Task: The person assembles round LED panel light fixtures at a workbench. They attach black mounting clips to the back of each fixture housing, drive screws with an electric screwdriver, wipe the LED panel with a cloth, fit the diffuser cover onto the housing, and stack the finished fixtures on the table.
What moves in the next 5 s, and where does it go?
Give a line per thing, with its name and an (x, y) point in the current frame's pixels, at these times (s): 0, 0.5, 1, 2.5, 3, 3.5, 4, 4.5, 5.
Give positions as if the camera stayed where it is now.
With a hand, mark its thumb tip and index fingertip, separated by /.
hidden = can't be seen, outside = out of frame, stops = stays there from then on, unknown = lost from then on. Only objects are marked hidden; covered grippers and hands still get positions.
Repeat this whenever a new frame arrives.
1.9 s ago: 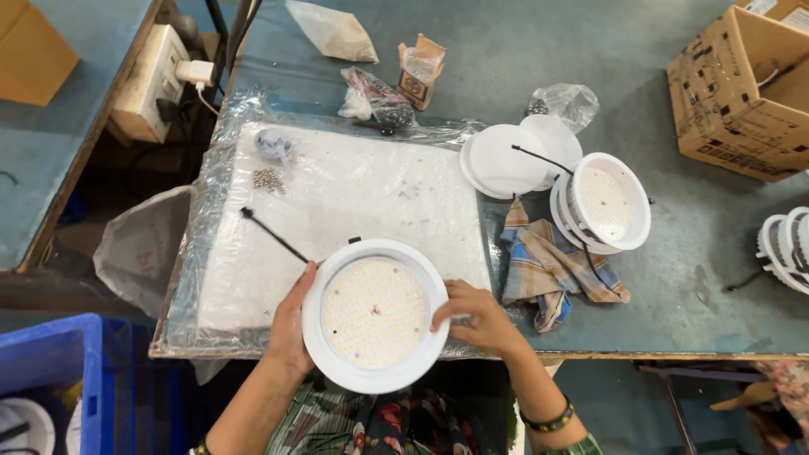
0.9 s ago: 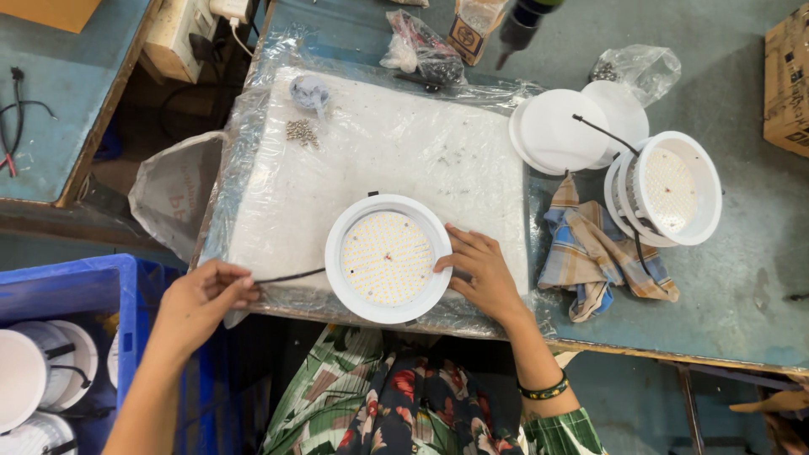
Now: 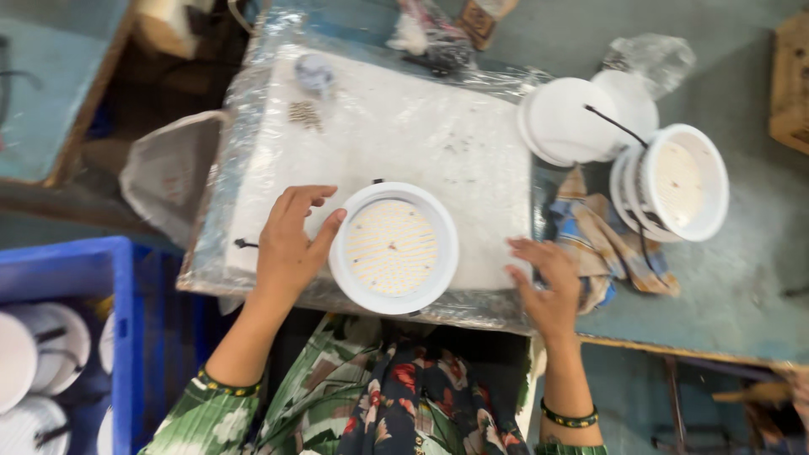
round white LED fixture with black cable: (393, 248) (400, 254) stops
blue and tan checked cloth: (603, 245) (589, 240) (482, 206) (388, 339) (342, 268) (359, 208) (353, 202) (334, 215) (300, 305)
left hand: (337, 217)/(329, 198) (370, 215)/(370, 195) (371, 220)/(376, 195) (347, 275)/(337, 206) (333, 269)/(332, 231) (389, 218)/(415, 198) (389, 214)/(417, 193) (338, 207)/(368, 186) (322, 317)/(344, 278)
right hand: (512, 268)/(519, 252) (562, 259)/(583, 254) (444, 210)/(448, 196) (433, 312)/(404, 294) (384, 439)/(348, 312) (447, 241)/(451, 213) stops

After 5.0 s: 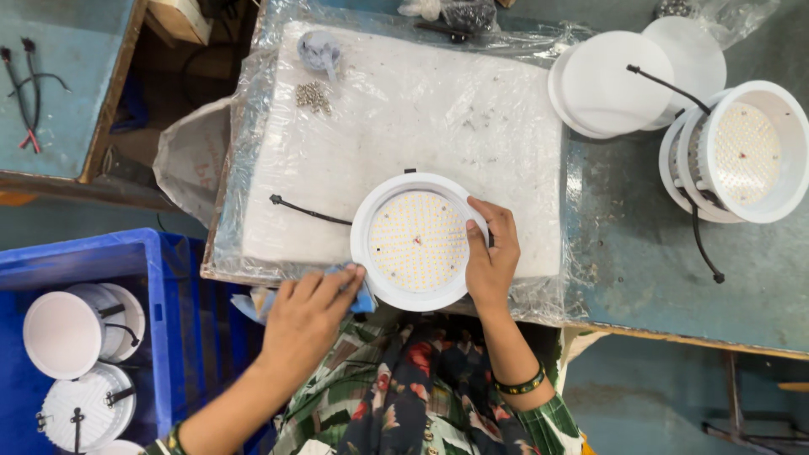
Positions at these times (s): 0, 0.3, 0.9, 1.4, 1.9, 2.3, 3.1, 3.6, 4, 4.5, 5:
blue and tan checked cloth: (313, 294) (372, 333) (333, 299) (528, 308) (535, 280) (491, 294) (489, 355) (474, 314) (490, 306) (529, 291) (490, 316)
left hand: (336, 304)/(357, 267) (405, 347)/(422, 309) (330, 306)/(354, 261) (512, 454)/(529, 309) (386, 257)/(458, 208) (426, 297)/(487, 238) (460, 386)/(506, 302) (481, 308)/(507, 326) (494, 425)/(514, 306) (417, 329)/(492, 310) (433, 326)/(490, 259)
right hand: (470, 223)/(471, 201) (474, 223)/(472, 208) (466, 229)/(480, 209) (529, 302)/(488, 258) (558, 281)/(548, 248) (504, 285)/(490, 262) (487, 340)/(475, 327) (521, 291)/(482, 278) (516, 310)/(511, 251) (544, 283)/(528, 272) (493, 303)/(499, 277)

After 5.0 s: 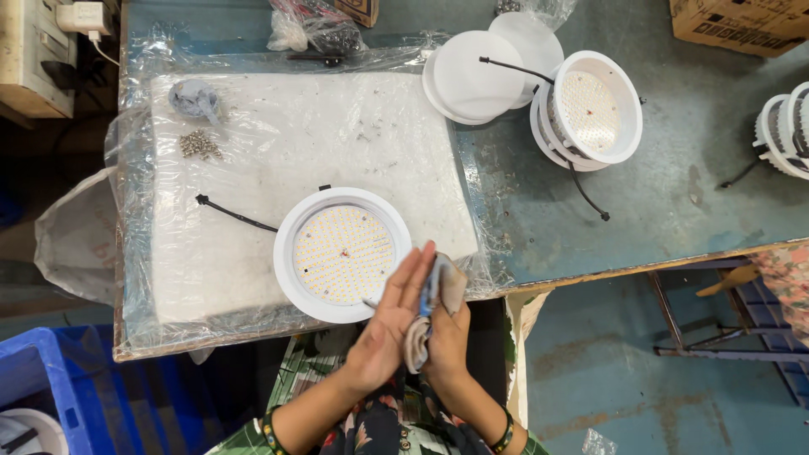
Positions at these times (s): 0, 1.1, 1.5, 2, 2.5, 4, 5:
round white LED fixture with black cable: (343, 254) (343, 254) (343, 254) (345, 249) (346, 248) (359, 244) (359, 244)
blue and tan checked cloth: (434, 301) (489, 282) (493, 157) (503, 165) stops
round white diffuser cover: (478, 75) (478, 75) (478, 75) (478, 75) (478, 75) (478, 75) (491, 111)
left hand: (373, 321)/(416, 248) (404, 372)/(458, 347) (266, 315)/(321, 283) (265, 235)/(266, 212) (275, 270)/(275, 258) (276, 206)/(279, 190) (283, 210)/(288, 198)
right hand: (438, 290)/(439, 266) (512, 274)/(508, 258) (494, 161)/(551, 131) (402, 248)/(406, 216) (404, 249)/(398, 219) (475, 146)/(483, 136) (524, 148)/(531, 134)

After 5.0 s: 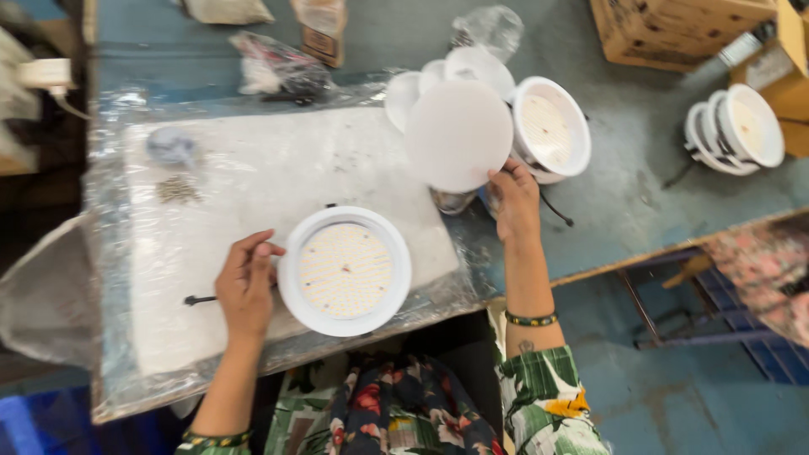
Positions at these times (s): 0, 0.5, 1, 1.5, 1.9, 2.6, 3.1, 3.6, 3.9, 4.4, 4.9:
round white diffuser cover: (459, 135) (557, 310) (503, 287) (398, 268) (377, 260) (363, 274) (370, 261) (367, 267) (364, 259) (362, 250) (353, 262)
left hand: (266, 246)/(271, 234) (258, 250)/(260, 241) (289, 263)/(272, 240) (372, 295)/(343, 225) (307, 261)/(323, 229) (281, 258)/(328, 233) (300, 268)/(305, 234) (292, 275)/(316, 233) (287, 265)/(302, 230) (346, 302)/(301, 237) (335, 319)/(303, 254)
right hand: (493, 167)/(497, 154) (574, 332)/(566, 317) (542, 316)/(537, 302) (457, 278)/(440, 252) (444, 274)/(437, 247) (445, 277)/(429, 243) (438, 273)/(428, 235) (438, 274)/(425, 236) (426, 287)/(414, 223) (414, 288)/(404, 214) (402, 310)/(395, 237)

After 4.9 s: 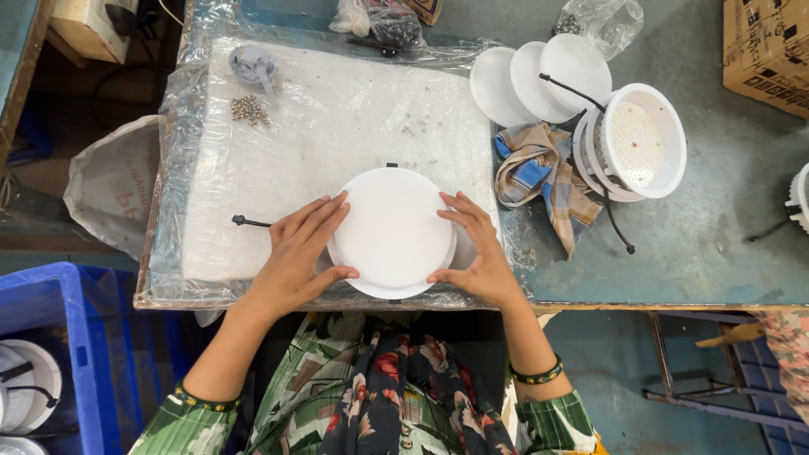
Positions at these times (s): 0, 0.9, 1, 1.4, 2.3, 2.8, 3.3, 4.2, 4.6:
blue and tan checked cloth: (542, 177) (542, 177) (542, 177) (542, 177) (453, 199) (483, 278) (456, 298) (427, 203) (491, 253)
left hand: (360, 278)/(345, 207) (362, 277)/(344, 212) (361, 278)/(344, 213) (357, 279)/(343, 212) (376, 218)/(352, 187) (375, 219)/(353, 188) (377, 214)/(355, 185) stops
right hand: (426, 288)/(438, 215) (425, 276)/(430, 224) (424, 268)/(429, 224) (424, 254)/(441, 206) (430, 207)/(410, 184) (456, 291)/(441, 268) (432, 325)/(409, 294) (389, 198)/(379, 175) (482, 226)/(477, 199)

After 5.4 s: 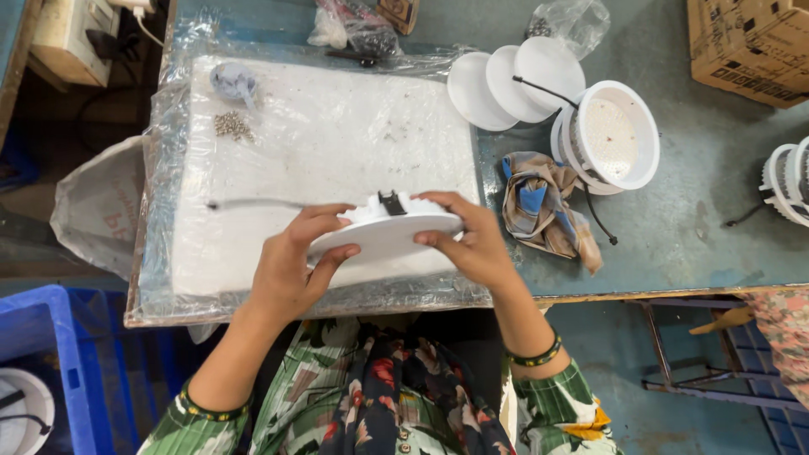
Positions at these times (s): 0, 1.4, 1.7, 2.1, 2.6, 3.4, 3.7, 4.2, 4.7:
round white LED fixture with black cable: (384, 231) (394, 268) (387, 264) (395, 270) (407, 268) (404, 267) (404, 265) (384, 233) (400, 263)
left hand: (353, 249)/(333, 217) (388, 292)/(385, 249) (381, 286)/(374, 247) (392, 289)/(386, 249) (396, 292)/(399, 249) (403, 294)/(399, 248) (397, 283)/(392, 230) (385, 255)/(374, 204) (390, 283)/(403, 245)
right hand: (415, 240)/(418, 201) (398, 256)/(406, 255) (383, 254)/(397, 251) (396, 255)/(410, 253) (417, 253)/(427, 251) (414, 264)/(424, 252) (401, 309)/(414, 252) (401, 240)/(432, 210) (391, 284)/(418, 238)

